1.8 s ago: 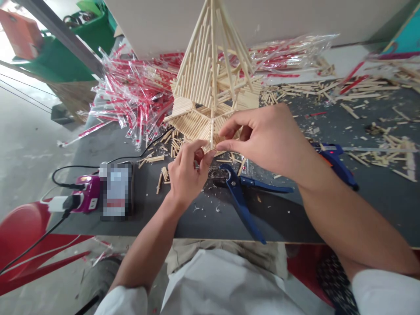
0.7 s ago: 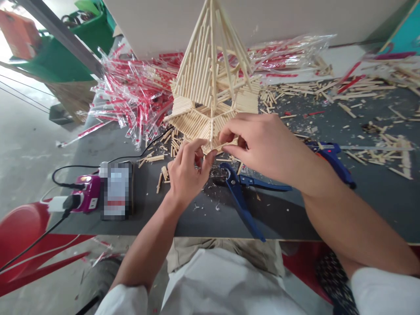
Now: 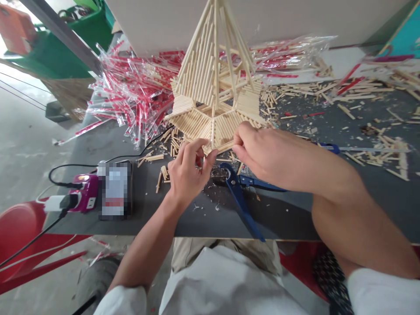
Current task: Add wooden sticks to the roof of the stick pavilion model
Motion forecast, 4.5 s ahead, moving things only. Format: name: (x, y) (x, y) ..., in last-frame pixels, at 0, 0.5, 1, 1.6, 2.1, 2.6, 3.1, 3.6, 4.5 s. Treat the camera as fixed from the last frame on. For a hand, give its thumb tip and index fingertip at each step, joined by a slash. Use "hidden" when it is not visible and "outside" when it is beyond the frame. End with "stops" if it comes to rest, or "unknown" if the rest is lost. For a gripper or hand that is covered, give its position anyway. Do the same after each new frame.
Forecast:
wooden stick pavilion model: (215, 92) (216, 92) (215, 93) (215, 92) (214, 91) (213, 97) (211, 96) (214, 98) (211, 101)
left hand: (215, 153)/(207, 143) (211, 152)/(206, 142) (206, 151)/(206, 143) (205, 153)/(207, 143) (207, 151)/(207, 143) (208, 152)/(206, 142) (207, 153)/(208, 143) (207, 153)/(208, 144) (201, 149)/(202, 142)
right hand: (238, 149)/(240, 150) (225, 143)/(219, 141) (220, 142)/(214, 143) (233, 124)/(238, 125) (240, 136)/(253, 145) (221, 148)/(212, 134) (226, 151)/(230, 155) (224, 146)/(222, 144) (287, 199)/(288, 197)

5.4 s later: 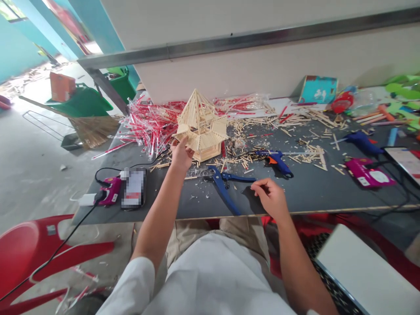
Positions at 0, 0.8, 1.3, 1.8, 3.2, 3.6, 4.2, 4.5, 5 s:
wooden stick pavilion model: hidden (207, 124) (213, 130) (214, 126) stops
blue glue gun with orange trigger: (278, 162) (277, 157) (284, 151) hidden (268, 140) stops
clear and red chopstick wrapper: hidden hidden hidden hidden hidden (171, 102) (156, 83) (194, 127) (219, 151)
long wooden chopstick: hidden hidden hidden hidden hidden (172, 101) (157, 83) (195, 123) (222, 151)
long wooden chopstick: hidden hidden hidden hidden hidden (172, 102) (156, 84) (197, 124) (222, 153)
right hand: (253, 185)/(254, 188) (278, 165)/(286, 155) (285, 159)/(294, 151) (255, 124)/(255, 118) (196, 186)/(175, 184) (195, 179)/(201, 183) (229, 165)/(227, 161) (233, 146)/(228, 140) (222, 149)/(222, 152)

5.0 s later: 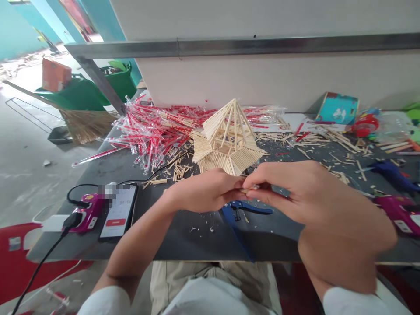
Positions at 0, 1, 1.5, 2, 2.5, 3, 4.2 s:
clear and red chopstick wrapper: (241, 187) (223, 185) (220, 180) hidden hidden hidden hidden
long wooden chopstick: (245, 188) (238, 182) (269, 154) (302, 141) (261, 157) (249, 157) (274, 165)
long wooden chopstick: (245, 190) (238, 184) (269, 156) (302, 142) (260, 158) (250, 159) (200, 184)
left hand: (245, 195)/(241, 202) (227, 197)/(217, 200) (227, 187)/(218, 194) (151, 131)/(149, 134) (171, 131)/(173, 128) (243, 173)/(237, 181) (202, 185)/(195, 192)
right hand: (249, 189)/(249, 193) (227, 191)/(225, 191) (287, 131)/(283, 141) (370, 99)/(350, 116) (283, 132)/(281, 140) (253, 148)/(254, 150) (265, 137)/(268, 154)

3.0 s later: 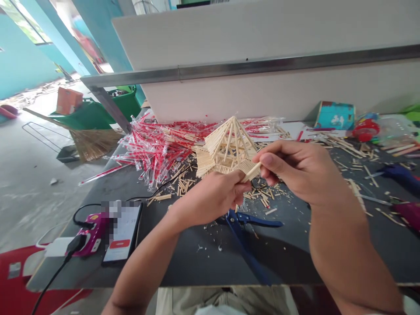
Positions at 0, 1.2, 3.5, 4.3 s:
long wooden chopstick: (252, 172) (278, 179) (278, 195) (295, 195)
long wooden chopstick: (253, 175) (205, 200) (198, 216) (198, 216)
left hand: (247, 188)/(242, 196) (206, 201)/(200, 208) (197, 166)/(195, 170) (208, 164)/(190, 163)
right hand: (255, 165)/(256, 166) (265, 151)/(271, 167) (278, 205)/(290, 206) (262, 171)/(267, 176)

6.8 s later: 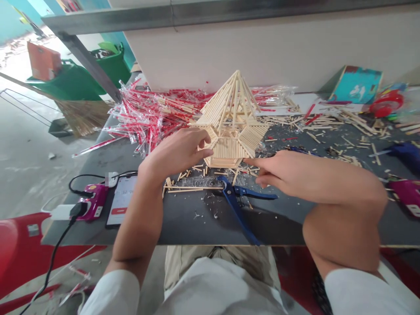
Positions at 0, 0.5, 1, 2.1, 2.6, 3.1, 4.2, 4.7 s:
long wooden chopstick: hidden (294, 188) (295, 181) (302, 178) (299, 178) hidden (366, 137) (369, 131)
left hand: (211, 151)/(208, 146) (217, 149)/(214, 149) (241, 161)/(245, 161) (256, 195)/(255, 176) (254, 186)/(260, 163) (285, 269)/(298, 261) (166, 123)/(160, 129) (177, 124)/(172, 129)
right hand: (261, 176)/(258, 180) (262, 174)/(264, 178) (272, 163)/(275, 168) (281, 157)/(277, 159) (278, 157)/(277, 162) unknown

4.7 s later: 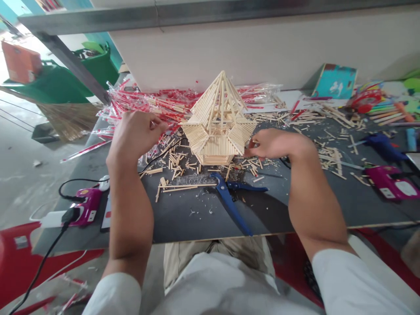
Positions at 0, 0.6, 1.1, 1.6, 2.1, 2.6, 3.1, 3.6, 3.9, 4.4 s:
long wooden chopstick: (338, 123) (342, 120) (315, 115) (299, 131) (288, 132) (297, 128) (266, 151) (217, 128) stops
left hand: (168, 123)/(163, 129) (154, 123)/(154, 123) (163, 127)/(159, 127) (180, 123)/(182, 124) (172, 123)/(171, 127) (127, 113)/(128, 107) (263, 164)/(264, 167) (225, 132)/(224, 142) (224, 135)/(224, 147) (219, 137)/(223, 149)
right hand: (242, 155)/(254, 157) (345, 73)/(319, 91) (274, 105)/(303, 112) (323, 74)/(290, 118) (260, 123)/(263, 141) (325, 72)/(282, 122) (301, 65)/(253, 110) (298, 77)/(300, 74) (259, 95)/(260, 91) (230, 100)/(233, 89)

